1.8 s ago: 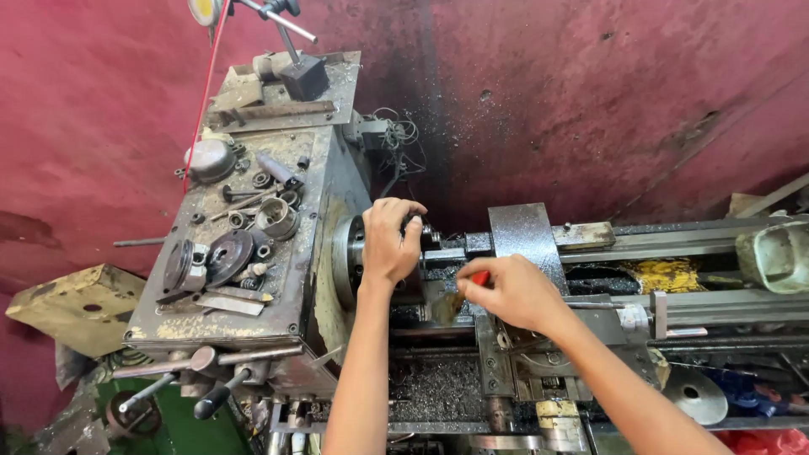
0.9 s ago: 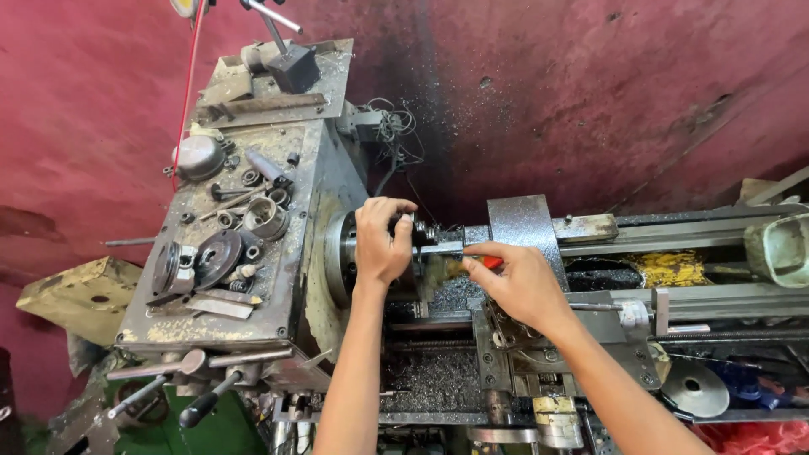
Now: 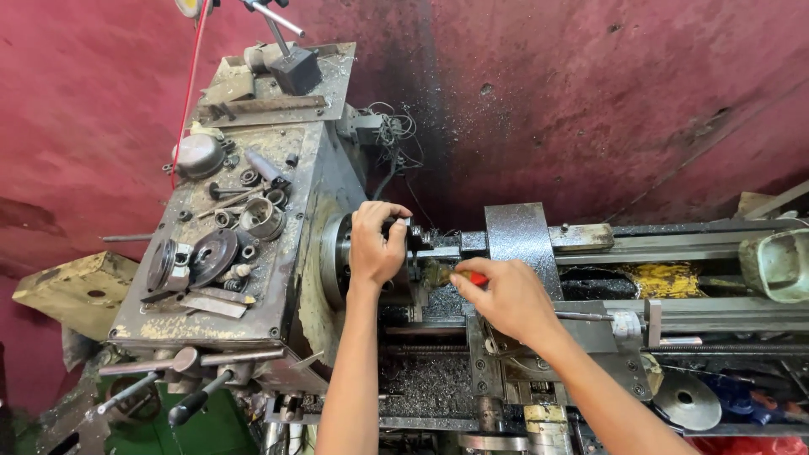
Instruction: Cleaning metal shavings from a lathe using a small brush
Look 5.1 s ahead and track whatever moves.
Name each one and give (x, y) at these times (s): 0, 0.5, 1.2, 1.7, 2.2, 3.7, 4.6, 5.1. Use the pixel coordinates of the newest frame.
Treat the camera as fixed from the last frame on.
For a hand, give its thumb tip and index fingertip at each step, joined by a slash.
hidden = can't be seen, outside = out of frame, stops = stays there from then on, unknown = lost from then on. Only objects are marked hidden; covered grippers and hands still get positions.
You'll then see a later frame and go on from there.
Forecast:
small red-handled brush: (455, 276) (444, 313) (446, 300) (451, 274) (444, 311) (449, 278) (449, 278) (440, 316)
right hand: (455, 281)/(453, 274) (447, 320)/(445, 311) (449, 312)/(446, 302) (455, 287)/(453, 271) (454, 320)/(446, 308) (457, 289)/(448, 273) (457, 290)/(447, 275) (451, 320)/(441, 313)

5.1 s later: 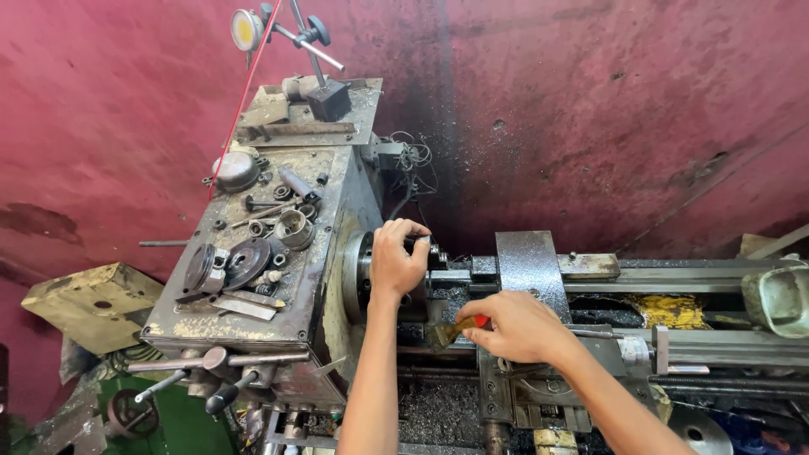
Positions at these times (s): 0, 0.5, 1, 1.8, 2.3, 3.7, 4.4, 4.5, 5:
small red-handled brush: (458, 327) (466, 290) (461, 323) (460, 318) (465, 316) (460, 318) (467, 296) stops
right hand: (469, 331)/(458, 325) (474, 304)/(469, 288) (469, 325)/(458, 320) (472, 321)/(460, 314) (473, 325)/(463, 315) (467, 324)/(464, 314) (471, 306)/(466, 294) stops

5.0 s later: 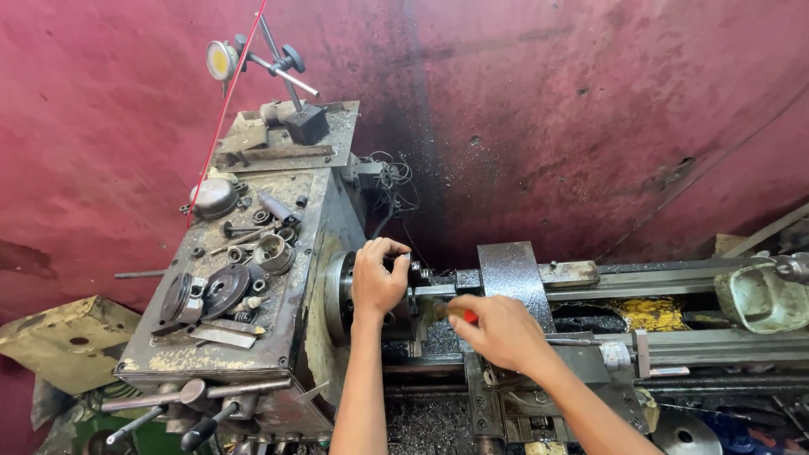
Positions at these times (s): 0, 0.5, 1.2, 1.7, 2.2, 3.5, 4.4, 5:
small red-handled brush: (450, 311) (449, 313) (451, 317) (457, 301) (456, 305) (457, 293) stops
right hand: (452, 321)/(447, 310) (453, 318)/(449, 309) (458, 321)/(450, 316) (468, 307)/(459, 302) (461, 308)/(455, 306) stops

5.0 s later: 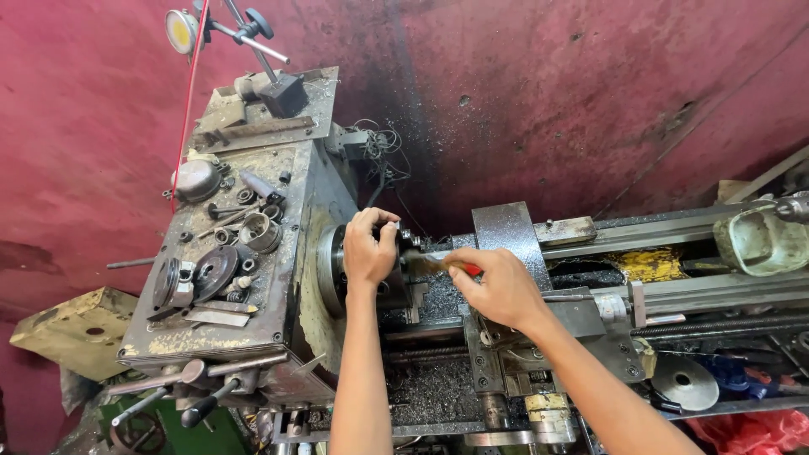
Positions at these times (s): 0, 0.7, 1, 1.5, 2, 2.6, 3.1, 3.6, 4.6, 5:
small red-handled brush: (445, 265) (446, 263) (452, 247) (451, 226) (452, 234) (448, 240) (443, 238) (456, 230) (453, 230) (448, 253)
right hand: (451, 272)/(440, 264) (455, 271)/(448, 261) (466, 254)/(458, 248) (464, 242)/(459, 231) (469, 240)/(455, 236) (463, 245)/(451, 241) (461, 253)/(446, 240) (479, 233)/(463, 227) (469, 242)/(458, 229) (470, 255)/(452, 251)

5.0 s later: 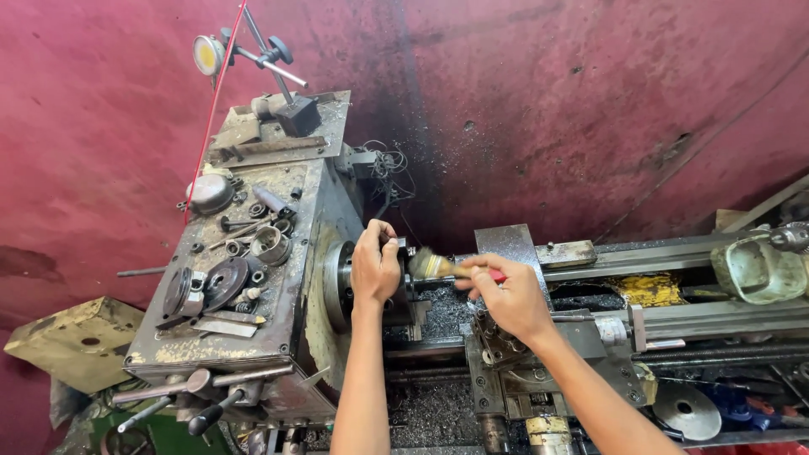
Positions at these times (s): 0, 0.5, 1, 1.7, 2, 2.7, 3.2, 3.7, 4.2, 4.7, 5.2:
small red-handled brush: (453, 269) (445, 253) (450, 246) (455, 269) (456, 254) (471, 261) (468, 262) (456, 278) (444, 299) (444, 304) (453, 278)
left hand: (395, 242)/(394, 239) (395, 241)/(394, 239) (395, 243)/(394, 239) (396, 244)/(399, 237) (393, 244)/(403, 240) (397, 253)/(405, 249) (412, 309)/(407, 291) (420, 342)/(414, 324) (385, 345)/(393, 332) (358, 231)/(378, 241) (373, 193)/(385, 208)
right hand: (474, 272)/(456, 268) (460, 269)/(447, 252) (466, 262)/(455, 246) (471, 275)/(455, 267) (466, 266)/(455, 254) (483, 265)/(470, 262) (475, 268)/(466, 265) (466, 281)/(463, 282) (459, 295)/(452, 302) (459, 299)/(448, 306) (470, 277)/(455, 276)

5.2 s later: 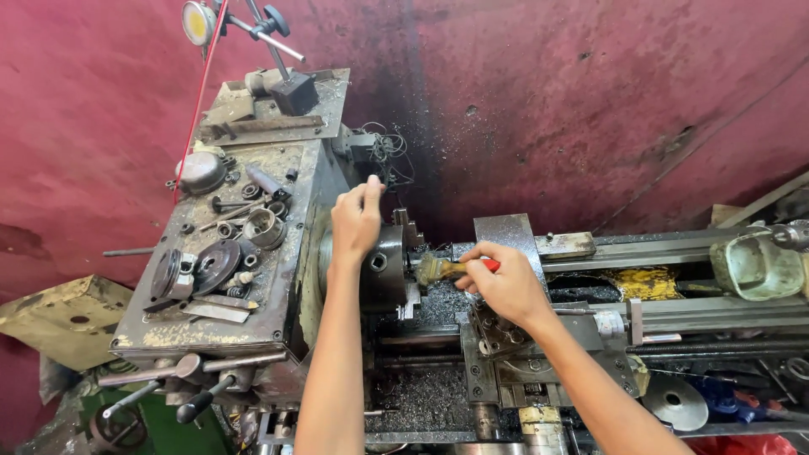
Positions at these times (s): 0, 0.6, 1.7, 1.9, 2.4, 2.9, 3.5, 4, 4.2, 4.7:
small red-handled brush: (454, 268) (451, 267) (443, 296) (448, 286) (450, 283) (450, 277) (445, 279) (446, 282) (446, 292) (449, 291)
left hand: (373, 177)/(385, 193) (398, 191)/(401, 213) (401, 195)/(400, 223) stops
right hand: (472, 267)/(456, 266) (453, 271)/(448, 265) (453, 296)/(441, 298) (460, 288)/(447, 283) (461, 280)/(449, 277) (454, 278)/(450, 278) (450, 285)/(444, 283) (452, 280)/(445, 281) (454, 285)/(444, 294) (456, 286)/(456, 300)

